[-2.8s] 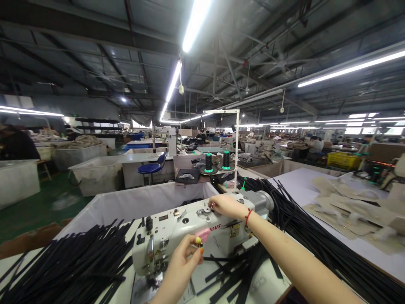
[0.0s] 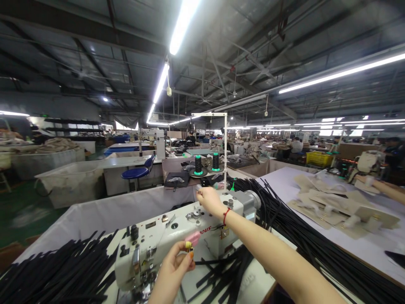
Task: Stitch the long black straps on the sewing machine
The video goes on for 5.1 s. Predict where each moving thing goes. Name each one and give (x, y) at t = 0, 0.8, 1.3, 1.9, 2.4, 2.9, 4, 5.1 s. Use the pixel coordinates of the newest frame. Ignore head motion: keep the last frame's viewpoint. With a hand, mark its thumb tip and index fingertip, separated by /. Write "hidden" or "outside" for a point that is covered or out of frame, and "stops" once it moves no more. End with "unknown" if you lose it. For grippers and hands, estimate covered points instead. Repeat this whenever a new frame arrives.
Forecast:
small metal bobbin with black thread: (190, 249) (191, 250) (191, 249) (189, 249) (191, 247) outside outside outside
small thread snips: hidden hidden hidden hidden hidden (188, 303) outside outside
left hand: (193, 251)/(191, 246) (194, 251)/(192, 248) (194, 251)/(193, 248) (193, 250)/(191, 246) (193, 251)/(192, 247) outside outside outside
right hand: (199, 194)/(199, 200) (217, 171)/(217, 173) (218, 218)/(217, 214) (225, 196)/(227, 193) (203, 221)/(204, 220) outside outside outside

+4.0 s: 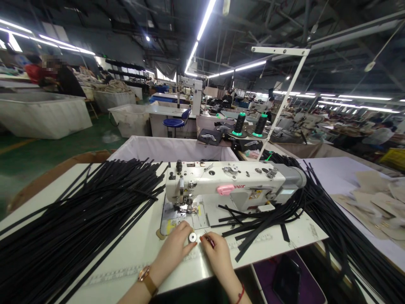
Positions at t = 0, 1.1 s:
small metal bobbin with black thread: (192, 237) outside
small thread snips: (209, 241) (170, 283)
left hand: (194, 242)/(194, 238) outside
right hand: (203, 238)/(204, 246) (162, 285)/(165, 298)

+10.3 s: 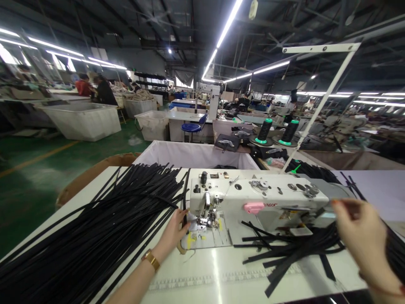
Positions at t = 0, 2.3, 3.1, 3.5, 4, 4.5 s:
small thread snips: hidden hidden hidden hidden (233, 273) outside
right hand: (326, 206)/(333, 207) (209, 219)/(207, 220) (212, 218)/(209, 220) (210, 222)/(208, 222) (253, 286)/(244, 286) outside

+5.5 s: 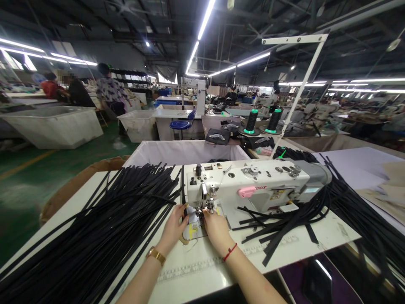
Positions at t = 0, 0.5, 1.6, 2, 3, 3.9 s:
left hand: (186, 216)/(188, 205) (186, 216)/(188, 205) (185, 215)/(189, 204) (184, 215)/(187, 205) (181, 212)/(181, 201) (190, 220)/(193, 214)

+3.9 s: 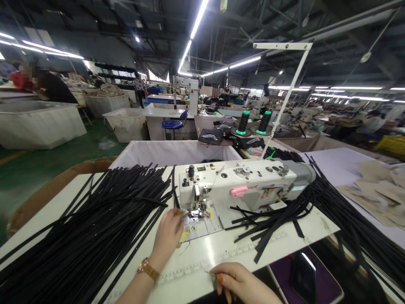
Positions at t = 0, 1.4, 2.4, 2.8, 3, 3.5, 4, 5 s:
small thread snips: (211, 273) (288, 261) (242, 302) outside (216, 285) (202, 245) (200, 243) (198, 241)
long black strap: hidden hidden (244, 297) (174, 297) (200, 275) (195, 247) (193, 243) (193, 243)
left hand: (183, 222)/(186, 215) (186, 259)/(186, 254) (183, 259)/(182, 255) (179, 256)/(179, 244) (174, 250)/(175, 239) (181, 234)/(188, 222) (183, 229)/(187, 219) (186, 232)/(189, 219)
right hand: (218, 277)/(209, 279) (283, 259)/(285, 275) outside outside (206, 288)/(198, 266) (196, 247)/(193, 236) (194, 244)/(191, 236) (192, 241)/(188, 237)

